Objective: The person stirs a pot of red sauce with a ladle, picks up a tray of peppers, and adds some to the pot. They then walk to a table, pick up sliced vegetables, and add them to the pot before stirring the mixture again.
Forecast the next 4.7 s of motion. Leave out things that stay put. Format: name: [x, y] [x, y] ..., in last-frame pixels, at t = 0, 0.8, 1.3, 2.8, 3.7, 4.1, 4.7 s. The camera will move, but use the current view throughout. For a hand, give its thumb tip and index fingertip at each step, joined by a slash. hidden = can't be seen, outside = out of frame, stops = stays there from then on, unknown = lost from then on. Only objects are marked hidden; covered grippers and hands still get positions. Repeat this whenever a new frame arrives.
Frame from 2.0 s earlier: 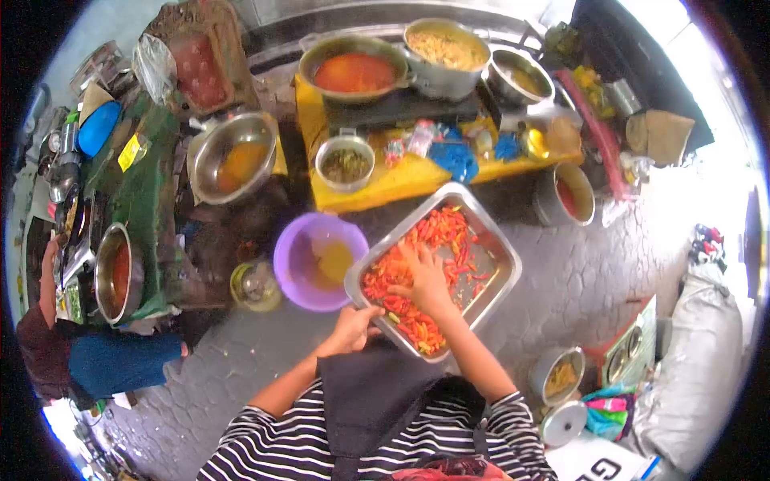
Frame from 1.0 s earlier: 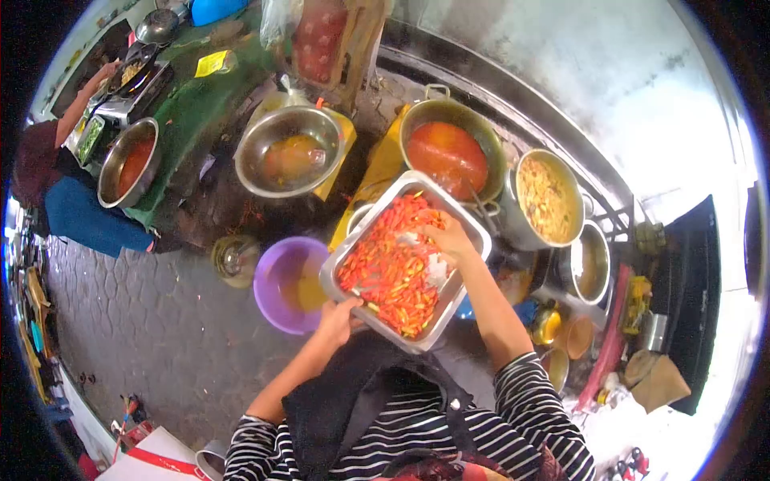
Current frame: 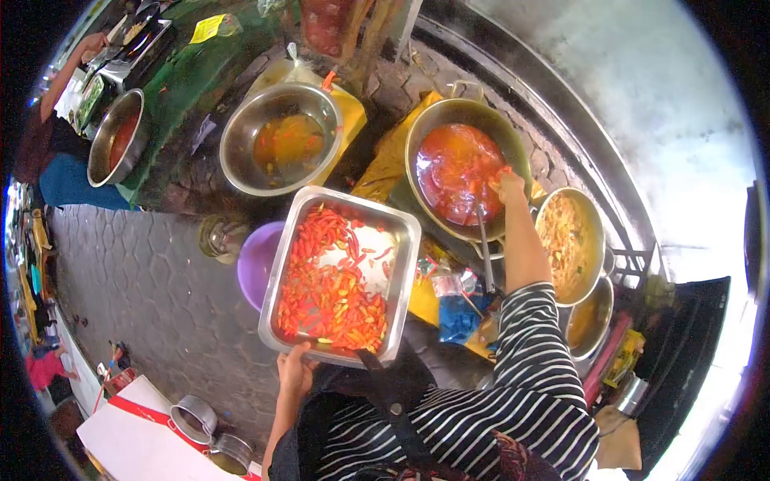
steel tray of red chili peppers: [340, 275] [352, 275] [345, 278] [129, 364] [66, 314] [47, 266] [36, 227]
left hand: [305, 343]/[303, 335] [309, 338]/[308, 330] [305, 342]/[306, 335] [152, 407]/[152, 405] [78, 346]/[77, 343] [53, 295]/[54, 295] [36, 251]/[37, 250]
right hand: [498, 170]/[498, 166] [520, 166]/[521, 159] [525, 188]/[524, 169] [247, 296]/[254, 289] [144, 261]/[148, 258] [93, 238]/[98, 236] [52, 219]/[52, 218]

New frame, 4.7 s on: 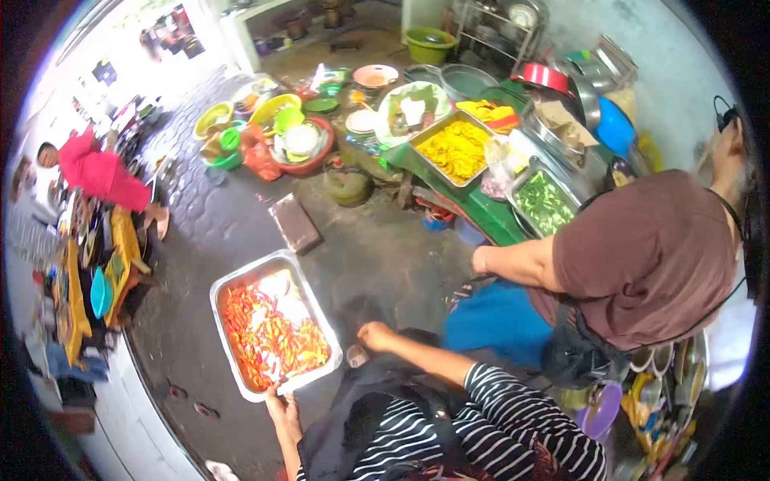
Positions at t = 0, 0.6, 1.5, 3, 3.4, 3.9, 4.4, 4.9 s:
steel tray of red chili peppers: [274, 325] [375, 132] [438, 109] [435, 118] [437, 126] [466, 136] [491, 147] [496, 159]
left hand: [280, 385]/[276, 381] [340, 168]/[340, 167] [391, 108]/[391, 111] [383, 114]/[384, 120] [382, 118]/[385, 125] [414, 118]/[416, 122] [452, 130]/[454, 133] [457, 141]/[457, 144]
right hand: [365, 338]/[361, 336] [451, 194]/[449, 192] [533, 198]/[539, 199] [534, 174]/[546, 175] [532, 178]/[543, 178] [547, 186]/[555, 189] [559, 187]/[563, 195] [559, 205]/[565, 213]

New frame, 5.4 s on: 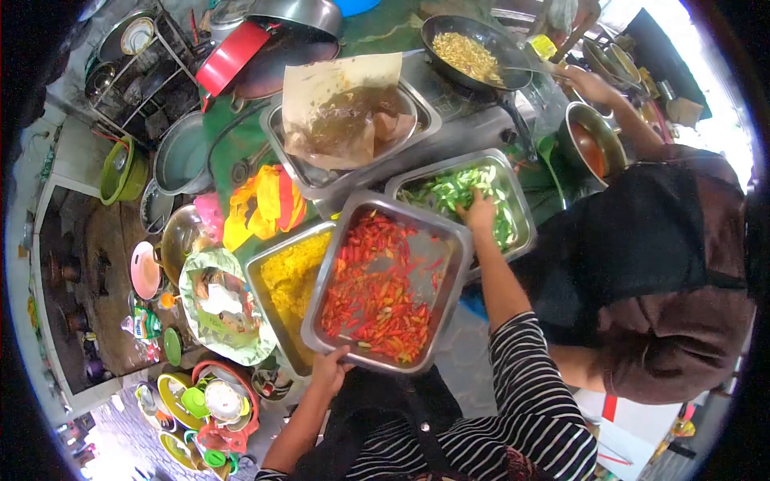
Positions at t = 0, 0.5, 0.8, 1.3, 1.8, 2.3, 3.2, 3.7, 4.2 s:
steel tray of red chili peppers: [386, 281] [406, 280] [420, 247] [426, 253] stops
handful of sliced green vegetables: hidden [487, 190] [505, 176] [481, 261] [496, 429] [573, 436] [674, 332] [692, 239] [691, 201]
left hand: [345, 348]/[342, 339] [365, 348]/[360, 338] [379, 307]/[375, 299] [385, 337]/[387, 330] [457, 399]/[456, 399] [587, 424]/[583, 424] [694, 289]/[691, 290] [678, 215]/[675, 215] [688, 179]/[686, 181]
right hand: [461, 208]/[475, 190] [481, 194]/[486, 178] [495, 174]/[499, 166] [476, 265]/[481, 253] [507, 432]/[509, 426] [586, 436]/[589, 432] [680, 326]/[680, 324] [696, 234]/[695, 233] [693, 196]/[693, 195]

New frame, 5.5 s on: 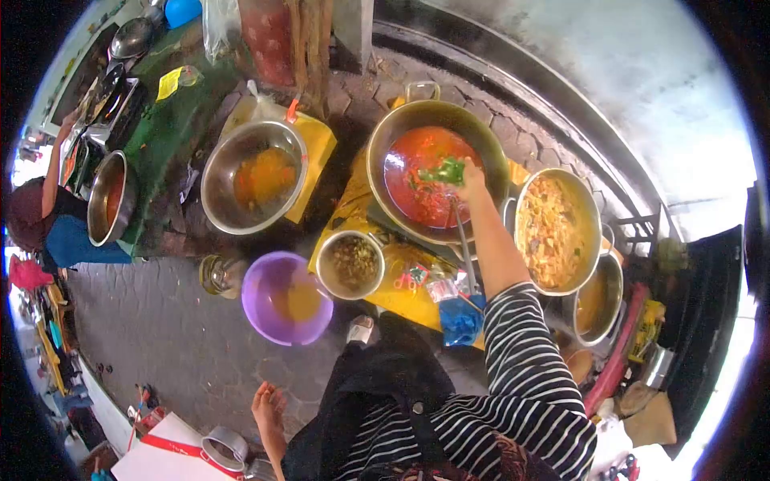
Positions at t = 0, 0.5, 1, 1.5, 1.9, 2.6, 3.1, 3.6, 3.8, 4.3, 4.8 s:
long metal ladle: [462, 238] [462, 238] [463, 226] [465, 226] [467, 225] [465, 219] [485, 224] [507, 223] [496, 234] [450, 260] [456, 245]
left hand: [268, 389]/[268, 382] [299, 365]/[300, 357] [300, 365]/[302, 358] [269, 386]/[271, 378] [262, 395]/[265, 388] [290, 385]/[291, 379] [291, 381]/[294, 375] [333, 354]/[338, 346] [383, 344]/[389, 337] [464, 313]/[469, 321] [464, 263]/[478, 280]
right hand: [463, 160]/[459, 162] [488, 138]/[490, 130] [473, 234]/[478, 226] [471, 250]/[478, 256] [498, 279]/[499, 272] [482, 276]/[487, 261] [499, 283]/[506, 264] [505, 310]/[521, 292] [487, 312]/[506, 297] [450, 352]/[447, 342] [467, 288]/[469, 278]

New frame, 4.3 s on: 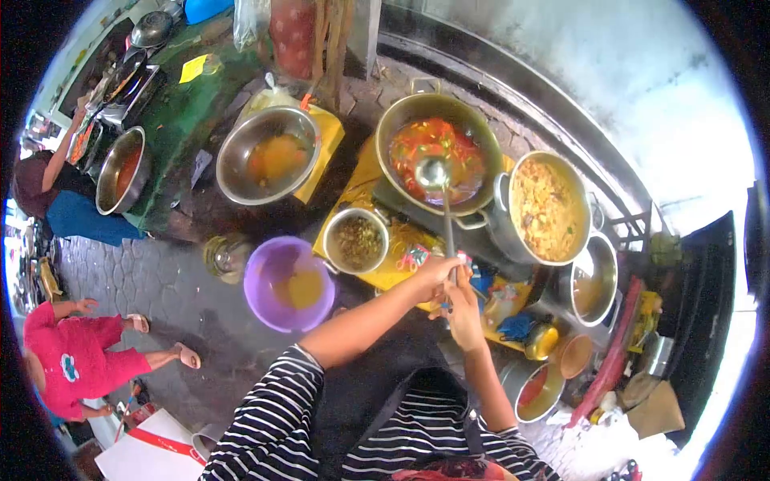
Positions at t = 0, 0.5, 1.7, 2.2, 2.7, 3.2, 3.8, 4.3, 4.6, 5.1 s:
long metal ladle: [446, 219] [454, 205] [481, 170] [474, 164] [460, 171] [454, 166] [514, 169] [530, 216] [547, 201] [535, 272]
left hand: [462, 257]/[467, 267] [460, 213]/[473, 229] [365, 271]/[375, 270] [360, 274]/[368, 272] [354, 285]/[363, 282] [347, 285]/[356, 280] [332, 323]/[342, 318] [321, 320]/[328, 315] [316, 338]/[322, 332] [452, 343]/[452, 335]
right hand: [452, 282]/[448, 275] [463, 229]/[465, 217] [491, 193]/[496, 182] [476, 185]/[476, 173] [473, 187]/[473, 178] [467, 189]/[463, 181] [524, 202]/[525, 186] [543, 241]/[550, 223] [560, 230]/[569, 224] [562, 293]/[557, 296]

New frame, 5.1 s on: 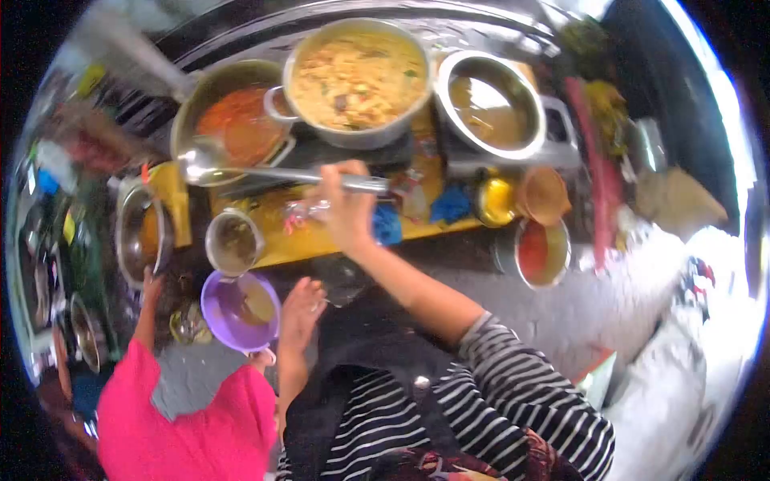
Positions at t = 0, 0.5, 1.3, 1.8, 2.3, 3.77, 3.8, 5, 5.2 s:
long metal ladle: [283, 173] [241, 154] [219, 167] [200, 168] [205, 149] [212, 182] [211, 195] [255, 246] [257, 243]
left hand: [298, 294]/[306, 282] [315, 349]/[319, 340] [278, 377]/[280, 370] [266, 376]/[269, 368] [266, 363]/[269, 354] [317, 351]/[315, 342] [317, 352]/[315, 344] [359, 412]/[362, 406] [361, 413]/[364, 406]
right hand: [325, 169]/[330, 175] [285, 170]/[280, 162] [237, 175]/[230, 168] [223, 177]/[215, 171] [230, 140]/[232, 132] [259, 142]/[253, 148] [257, 154]/[252, 158] [295, 243]/[291, 247] [295, 243]/[296, 246]

